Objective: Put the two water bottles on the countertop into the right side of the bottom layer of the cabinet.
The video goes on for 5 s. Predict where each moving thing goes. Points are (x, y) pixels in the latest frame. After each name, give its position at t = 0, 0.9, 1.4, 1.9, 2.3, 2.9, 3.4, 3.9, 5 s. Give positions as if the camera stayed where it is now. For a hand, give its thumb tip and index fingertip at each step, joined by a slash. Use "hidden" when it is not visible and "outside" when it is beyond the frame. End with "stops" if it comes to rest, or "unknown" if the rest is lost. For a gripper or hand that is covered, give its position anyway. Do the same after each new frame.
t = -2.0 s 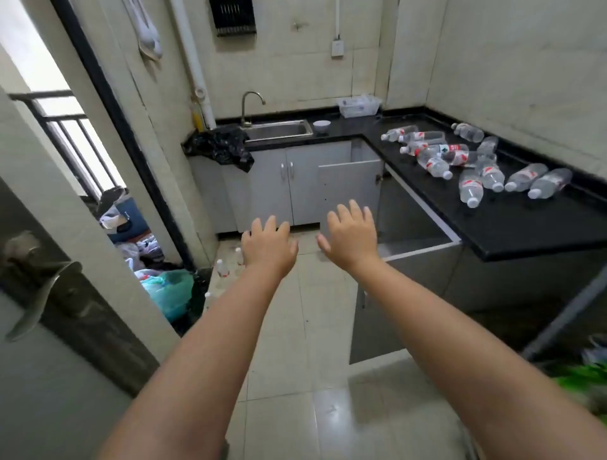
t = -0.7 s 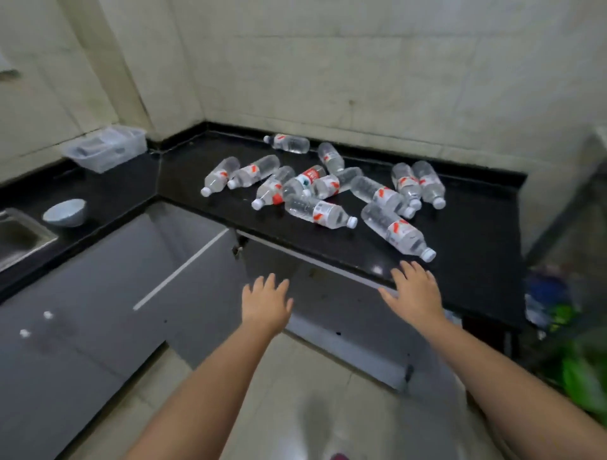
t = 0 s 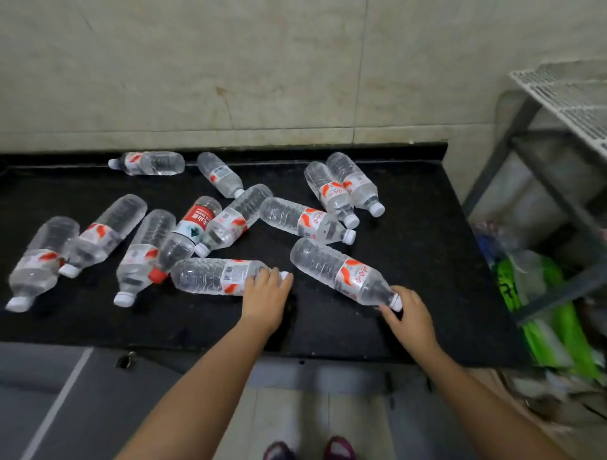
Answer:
clear water bottle with white cap: (226, 277) (247, 411) outside (281, 457) (301, 404) (314, 384) (315, 382) (315, 382) (356, 349)
clear water bottle with white cap: (343, 273) (290, 314) outside (336, 455) (339, 409) (341, 388) (359, 368) (367, 350) (367, 350)
left hand: (276, 297)/(284, 270) (209, 298)/(210, 286) outside/(260, 459) (284, 453)/(283, 433) (302, 396)/(302, 385) (312, 370)/(310, 351) (312, 368)/(309, 348) (314, 369)/(311, 350) (360, 337)/(359, 318)
right hand: (382, 308)/(391, 294) (297, 332)/(299, 318) outside (356, 455)/(344, 445) (344, 399)/(338, 389) (342, 378)/(337, 362) (361, 355)/(362, 346) (370, 339)/(369, 325) (369, 358)/(373, 342)

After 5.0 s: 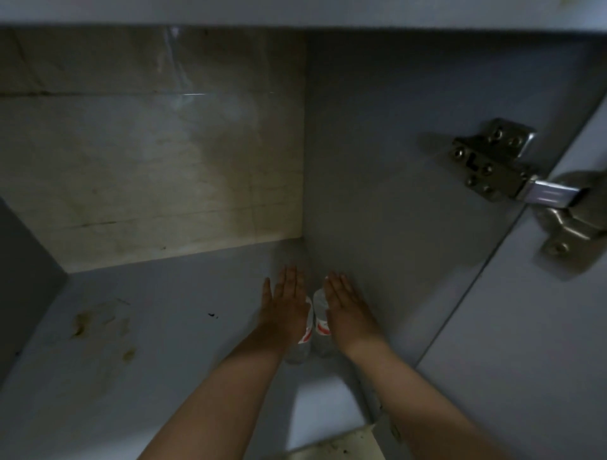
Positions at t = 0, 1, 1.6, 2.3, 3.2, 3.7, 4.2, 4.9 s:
clear water bottle with white cap: (302, 332) (295, 320) stops
clear water bottle with white cap: (323, 324) (329, 310) stops
clear water bottle with white cap: outside outside outside outside hidden hidden (229, 457) (237, 427)

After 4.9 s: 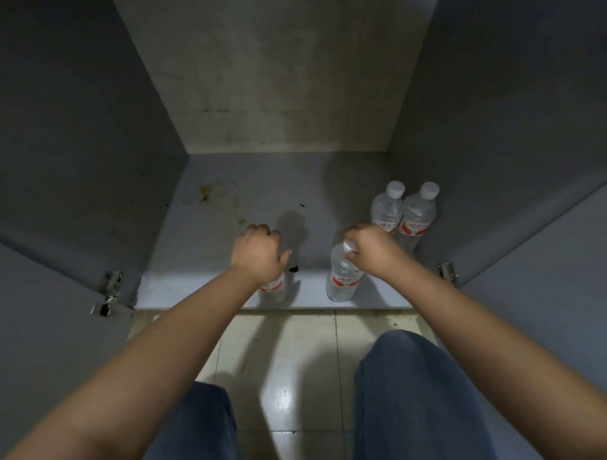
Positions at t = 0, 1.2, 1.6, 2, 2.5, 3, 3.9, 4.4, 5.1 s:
clear water bottle with white cap: (273, 283) (284, 282) (283, 284) (275, 276) (290, 257) (329, 222) (325, 208) stops
clear water bottle with white cap: (345, 271) (352, 225) (352, 223) (353, 222) (353, 221) (353, 221) (356, 213) stops
left hand: (288, 249)/(273, 238) (293, 239)/(279, 211) (301, 242)/(285, 213) (275, 257)/(279, 219) (294, 230)/(287, 211) (337, 198)/(334, 179) (263, 242)/(258, 218) unknown
right hand: (348, 250)/(345, 239) (356, 197)/(355, 184) (356, 193)/(354, 178) (362, 203)/(358, 180) (377, 222)/(363, 206) (364, 203)/(357, 172) (308, 246)/(326, 249) unknown

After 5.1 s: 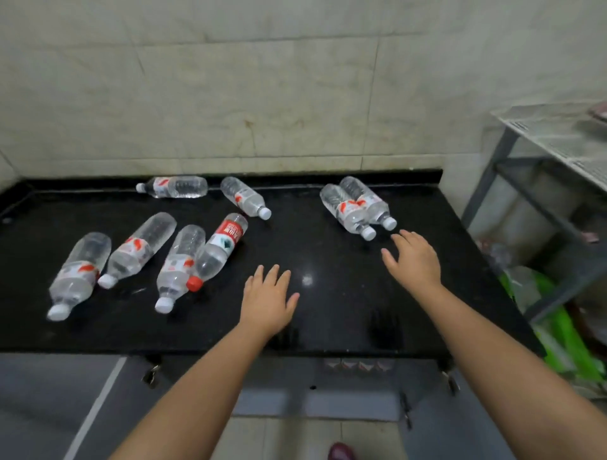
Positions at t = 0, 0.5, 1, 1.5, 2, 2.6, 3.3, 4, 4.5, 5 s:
clear water bottle with white cap: (346, 211) (344, 213) (334, 209) (293, 308) outside (266, 433) (278, 393) stops
clear water bottle with white cap: (367, 202) (366, 200) (368, 205) (364, 309) outside (318, 420) (312, 399) (310, 398) (307, 377) (312, 376)
left hand: (296, 289)/(285, 264) (367, 264)/(367, 240) (343, 235)/(344, 228) (280, 311)/(277, 291) outside (255, 435)/(258, 424) (284, 397)/(280, 385) (283, 374)/(279, 356) stops
right hand: (386, 252)/(396, 237) (390, 241)/(381, 219) (379, 236)/(381, 232) (373, 308)/(369, 293) outside (320, 416)/(317, 405) (312, 387)/(308, 376) (309, 385)/(307, 375) (307, 367)/(308, 357) (302, 358)/(311, 351)

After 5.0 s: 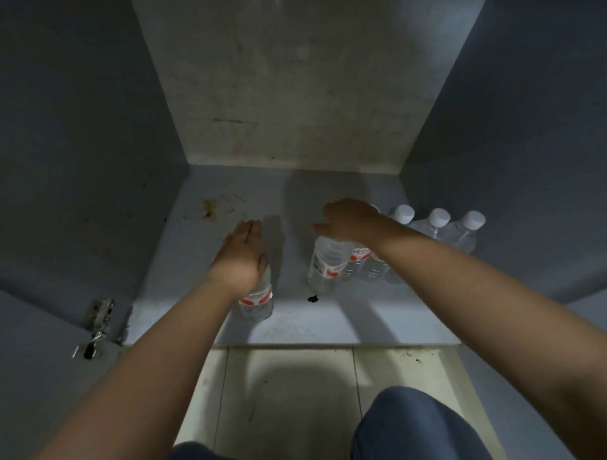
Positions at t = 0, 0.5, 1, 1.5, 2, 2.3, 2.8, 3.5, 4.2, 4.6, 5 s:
clear water bottle with white cap: (256, 292) (255, 294) (255, 293) (254, 289) (249, 300) (251, 287) (294, 248) (296, 250) (288, 235) stops
clear water bottle with white cap: (328, 262) (322, 254) (323, 250) (323, 247) (324, 247) (324, 248) (323, 248) (323, 248) (324, 236) stops
left hand: (263, 248)/(254, 214) (264, 248)/(254, 214) (270, 256)/(261, 222) (247, 265)/(250, 250) (249, 277)/(261, 254) (257, 247)/(257, 234) (286, 216)/(302, 193) (291, 222)/(301, 206) (255, 239)/(255, 208) outside/(49, 284) unknown
right hand: (312, 222)/(326, 216) (329, 225)/(326, 222) (330, 218)/(327, 212) (339, 226)/(324, 202) (339, 231)/(327, 201) (343, 232)/(323, 200) (343, 232)/(323, 200) (341, 235)/(323, 199) (308, 223)/(313, 201) (198, 302)/(259, 313) unknown

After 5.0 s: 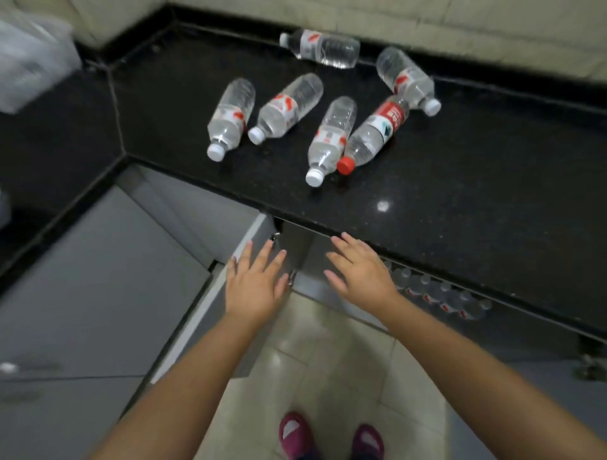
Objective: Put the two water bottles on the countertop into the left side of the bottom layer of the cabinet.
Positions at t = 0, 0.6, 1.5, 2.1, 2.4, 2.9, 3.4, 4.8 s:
clear water bottle with white cap: (331, 139) (331, 139) (300, 179) (262, 384) (310, 324) (323, 289) (327, 282) (329, 278)
water bottle with red cap and red label: (375, 133) (375, 133) (371, 196) (360, 393) (369, 347) (358, 303) (355, 296) (361, 274)
left hand: (285, 271)/(281, 250) (322, 187)/(309, 172) (272, 206)/(268, 199) (282, 353)/(272, 341) (305, 321)/(300, 311) (325, 287)/(324, 278) (330, 275)/(331, 262) (336, 267)/(335, 258)
right hand: (327, 276)/(334, 268) (369, 204)/(359, 171) (353, 202)/(361, 206) (358, 379)/(381, 370) (373, 337)/(385, 333) (363, 295)/(369, 296) (353, 293)/(354, 276) (367, 273)/(366, 269)

